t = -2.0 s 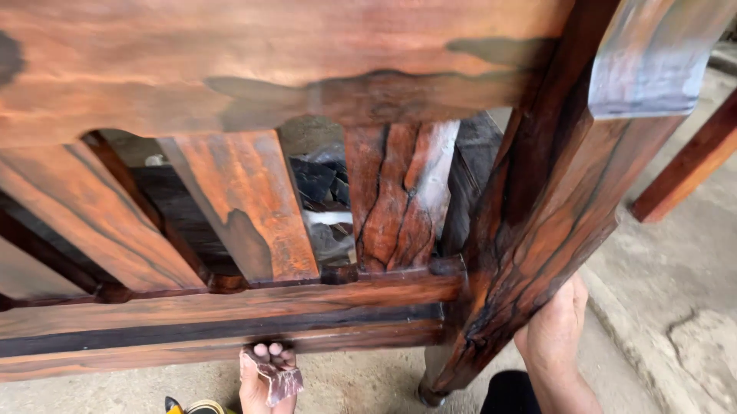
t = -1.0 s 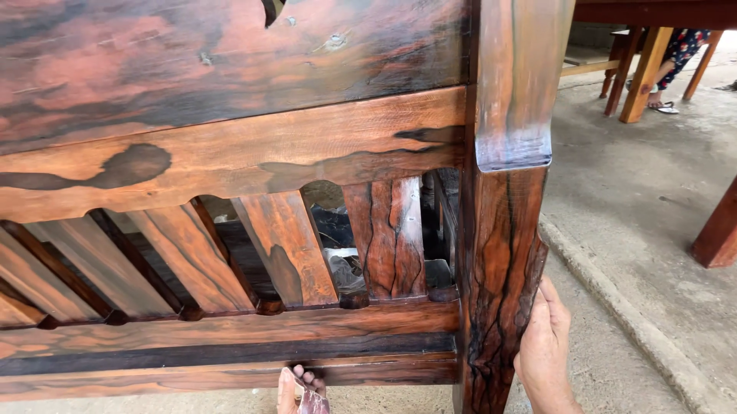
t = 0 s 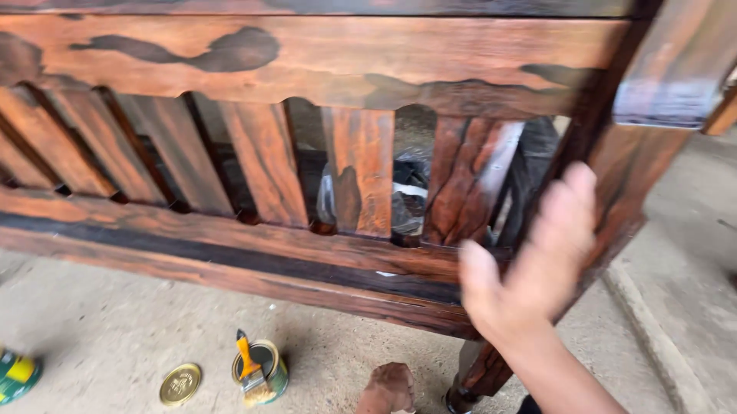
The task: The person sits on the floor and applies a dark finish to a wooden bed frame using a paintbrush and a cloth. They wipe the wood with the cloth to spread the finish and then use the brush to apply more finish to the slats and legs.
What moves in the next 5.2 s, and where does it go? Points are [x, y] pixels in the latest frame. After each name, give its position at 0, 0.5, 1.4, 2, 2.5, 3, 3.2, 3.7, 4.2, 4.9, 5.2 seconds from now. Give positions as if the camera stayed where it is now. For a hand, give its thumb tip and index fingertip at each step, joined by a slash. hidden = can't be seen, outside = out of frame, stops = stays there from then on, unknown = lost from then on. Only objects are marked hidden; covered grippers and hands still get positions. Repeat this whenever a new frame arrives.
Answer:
yellow-handled paintbrush: [250, 368] [250, 368] [250, 368] [250, 368] [250, 368] [250, 368] [250, 368] [259, 335] [328, 326] [504, 352] [561, 335]
folded piece of sandpaper: hidden hidden hidden [387, 374] [372, 376] outside stops
left hand: outside/[406, 408] [402, 401]/[402, 398] [403, 387]/[404, 383] [378, 359]/[390, 354] [373, 352]/[370, 354] [378, 360]/[378, 346] [367, 338]/[366, 317] [277, 354]/[256, 360] [315, 358]/[308, 342] [437, 385]/[426, 367] [272, 313]/[251, 321]
right hand: [473, 237]/[558, 187] [444, 226]/[493, 180] [523, 135]/[493, 162] [442, 313]/[455, 288] outside outside/[402, 408] outside/[399, 413] outside outside/[430, 380] [461, 394]/[454, 375] [520, 334]/[508, 297]

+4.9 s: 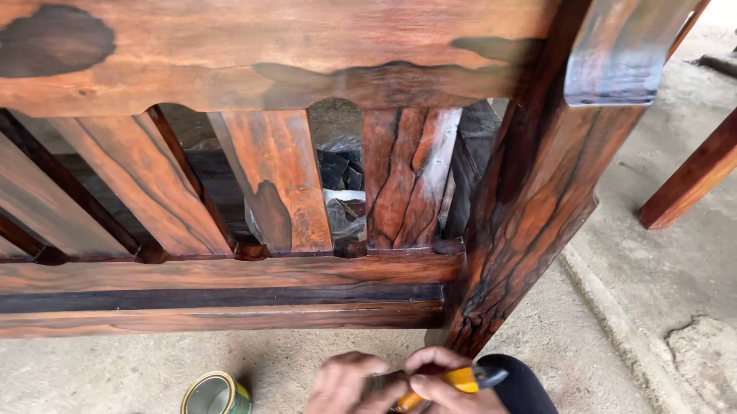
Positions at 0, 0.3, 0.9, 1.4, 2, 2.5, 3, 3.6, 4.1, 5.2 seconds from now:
yellow-handled paintbrush: [443, 383] [499, 326] [373, 267] [483, 249] [489, 256] [526, 241] [536, 206] [527, 230] [509, 256] [594, 260]
left hand: [391, 386]/[377, 371] [192, 348]/[167, 362] [241, 314]/[268, 299] [241, 315]/[265, 300] [243, 318]/[265, 307] [245, 303]/[269, 292] [242, 304]/[266, 295] [241, 304]/[265, 295] [243, 300]/[268, 292] [254, 309]/[277, 299]
right hand: [418, 386]/[409, 366] [464, 331]/[446, 293] [404, 260]/[416, 261] [442, 231]/[442, 205] [459, 214]/[487, 207] [477, 188]/[504, 190] [473, 157]/[500, 158] [476, 173]/[499, 170] [461, 206]/[487, 208] [488, 213]/[513, 204]

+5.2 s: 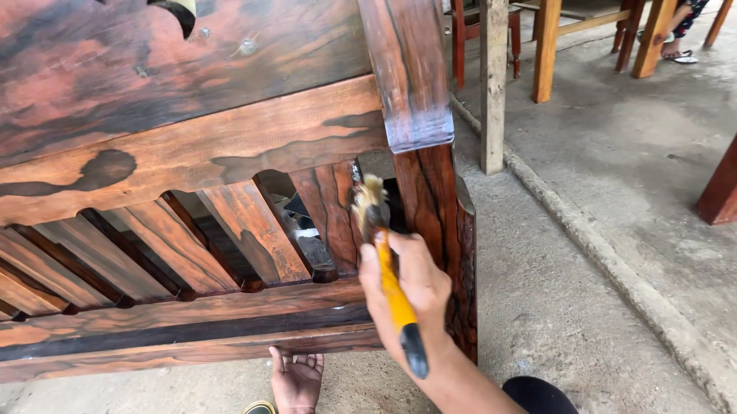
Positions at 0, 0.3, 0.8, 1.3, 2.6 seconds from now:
yellow-handled paintbrush: [387, 274] [377, 291] [407, 309] [371, 269] [346, 290]
left hand: [269, 349]/[290, 340] [271, 349]/[293, 338] [271, 351]/[294, 337] [258, 361]/[285, 345] [247, 348]/[272, 333]
right hand: [370, 246]/[385, 237] [355, 284]/[356, 275] [394, 312]/[398, 280] [342, 259]/[350, 247] [329, 258]/[341, 262]

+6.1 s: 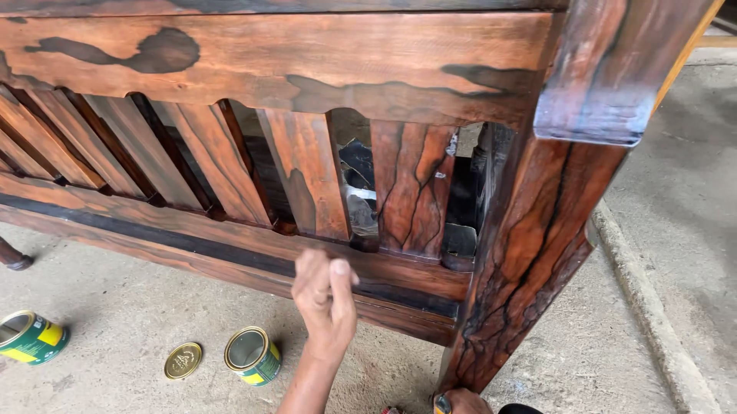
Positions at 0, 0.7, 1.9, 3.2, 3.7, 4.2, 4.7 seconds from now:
yellow-handled paintbrush: [441, 405] [417, 395] [380, 386] [306, 285] [411, 311] [352, 300] [399, 312]
left hand: [345, 261]/[348, 282] [323, 284]/[298, 269] [391, 398]/[377, 362] [305, 292]/[315, 282] [401, 323]/[407, 314] [365, 300]/[339, 295] [416, 308]/[400, 302]
right hand: [437, 406]/[441, 407] [415, 407]/[424, 404] [390, 387]/[393, 362] [414, 406]/[418, 401] [415, 403]/[420, 400] [409, 402]/[416, 400] [409, 407]/[417, 402]

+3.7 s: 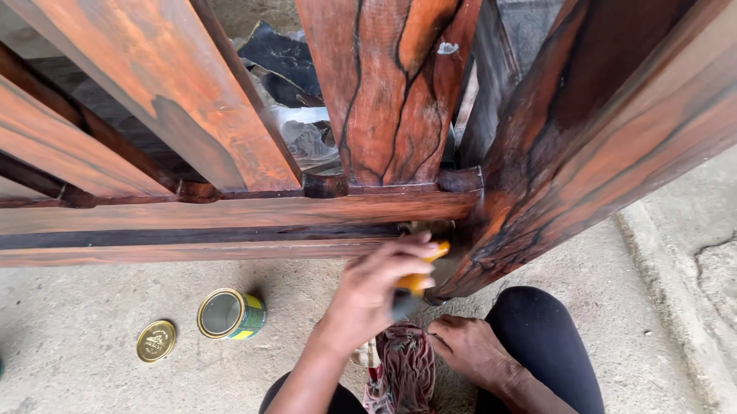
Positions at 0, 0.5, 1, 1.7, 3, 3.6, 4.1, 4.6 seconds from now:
yellow-handled paintbrush: [419, 267] [343, 278] [405, 272] [378, 313] [423, 300] [424, 277] [414, 274] [416, 297]
left hand: [409, 283]/[417, 272] [360, 271]/[324, 277] [424, 261]/[403, 260] [402, 317]/[379, 319] [415, 300]/[433, 254] [415, 278]/[440, 237] [430, 274]/[424, 268] [425, 293]/[432, 245]

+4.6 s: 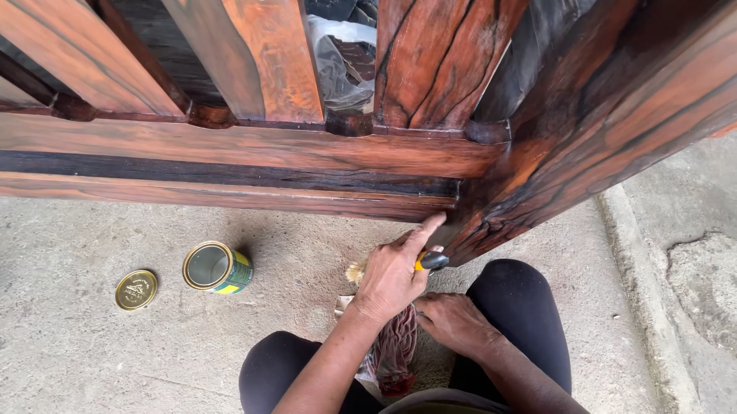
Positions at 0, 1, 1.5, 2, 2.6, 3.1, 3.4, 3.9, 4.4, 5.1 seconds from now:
yellow-handled paintbrush: [417, 265] [426, 232] [349, 246] [347, 253] [324, 261] [212, 244] [187, 241] [217, 266] [217, 287] [217, 287]
left hand: [426, 261]/[438, 213] [441, 249]/[446, 222] [376, 253]/[366, 247] [376, 257]/[356, 257] [366, 257]/[350, 255] [227, 229]/[227, 233] [171, 244]/[179, 246] [192, 284]/[211, 295] [342, 268]/[331, 271] [383, 321]/[367, 303]
right hand: [420, 319]/[427, 314] [415, 319]/[423, 313] [417, 317]/[427, 312] [411, 316]/[418, 315] [474, 272]/[471, 266] [543, 263]/[543, 247] [520, 243]/[515, 224] [612, 216]/[596, 182] [619, 208]/[593, 174] [562, 218]/[548, 201]

